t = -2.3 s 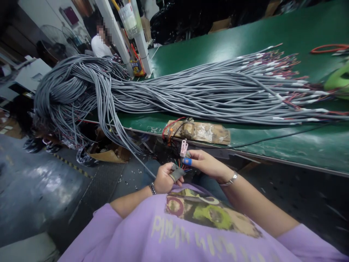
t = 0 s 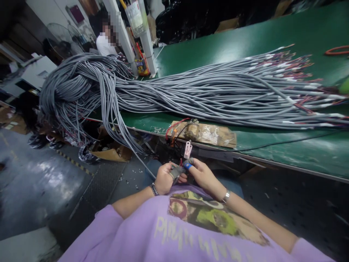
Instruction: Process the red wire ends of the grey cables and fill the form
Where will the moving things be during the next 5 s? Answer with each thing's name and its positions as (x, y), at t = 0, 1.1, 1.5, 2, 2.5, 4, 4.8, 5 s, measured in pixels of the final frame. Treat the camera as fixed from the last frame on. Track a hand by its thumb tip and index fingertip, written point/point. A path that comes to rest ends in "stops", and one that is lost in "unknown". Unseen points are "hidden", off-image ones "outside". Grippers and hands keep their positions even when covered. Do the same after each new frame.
left hand: (185, 166)/(181, 171) (184, 166)/(180, 170) (192, 174)/(184, 175) (182, 164)/(177, 169) (184, 167)/(179, 171) (190, 164)/(185, 170) (190, 166)/(185, 171) (190, 168)/(185, 172)
right hand: (185, 162)/(187, 167) (184, 158)/(187, 164) (177, 165)/(183, 168) (181, 168)/(187, 169) (186, 162)/(185, 164) (189, 141)/(184, 150) stops

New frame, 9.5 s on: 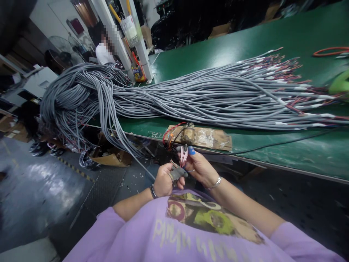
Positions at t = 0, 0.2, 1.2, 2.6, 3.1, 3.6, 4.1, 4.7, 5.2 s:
right hand: (188, 148)/(181, 151) (187, 147)/(180, 150) (188, 148)/(180, 150) (187, 147)/(180, 152) (187, 148)/(180, 152) (188, 148)/(182, 150) (186, 148)/(182, 151) (190, 148)/(187, 157) (185, 147)/(181, 150)

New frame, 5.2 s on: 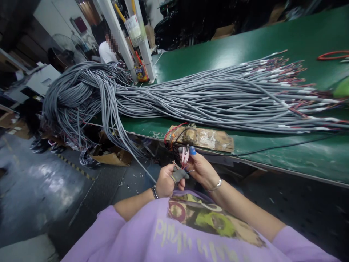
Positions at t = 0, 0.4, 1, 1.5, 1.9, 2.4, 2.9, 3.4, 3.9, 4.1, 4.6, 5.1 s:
left hand: (186, 169)/(184, 175) (187, 169)/(184, 176) (184, 172)/(180, 176) (193, 180)/(183, 181) (186, 173)/(182, 178) (189, 169)/(185, 173) (188, 171)/(183, 175) (183, 176)/(177, 175) (183, 174)/(178, 178) (182, 176)/(178, 179) (181, 174)/(180, 174) (184, 174)/(180, 176)
right hand: (187, 148)/(182, 151) (188, 146)/(182, 151) (193, 148)/(180, 154) (181, 171)/(182, 172) (188, 156)/(187, 163) (189, 148)/(182, 156) (192, 145)/(181, 153) (189, 148)/(182, 153) (187, 145)/(182, 151) (190, 144)/(183, 151) (190, 147)/(183, 155) (189, 147)/(181, 151)

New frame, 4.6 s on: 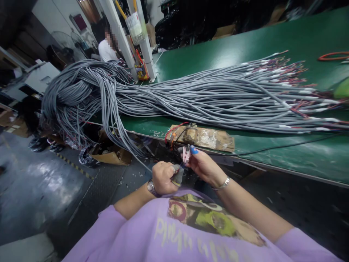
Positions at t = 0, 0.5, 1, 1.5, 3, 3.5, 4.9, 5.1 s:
right hand: (190, 146)/(184, 154) (190, 147)/(181, 151) (184, 170)/(185, 172) (183, 169)/(185, 171) (189, 146)/(182, 152) (191, 145)/(183, 151) (185, 156)/(186, 162) (192, 149)/(184, 157)

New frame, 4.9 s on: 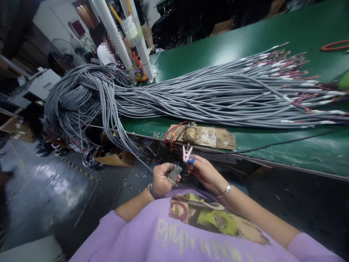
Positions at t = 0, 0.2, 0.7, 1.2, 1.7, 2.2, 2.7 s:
left hand: (181, 168)/(180, 172) (183, 170)/(184, 172) (187, 171)/(184, 174) (177, 164)/(179, 170) (177, 164)/(177, 155) (165, 123)/(170, 110) (162, 117)/(170, 110)
right hand: (186, 155)/(187, 162) (192, 148)/(185, 157) (190, 147)/(182, 151) (195, 148)/(187, 156) (206, 159)/(203, 160) (228, 140)/(227, 141) (222, 137)/(218, 137)

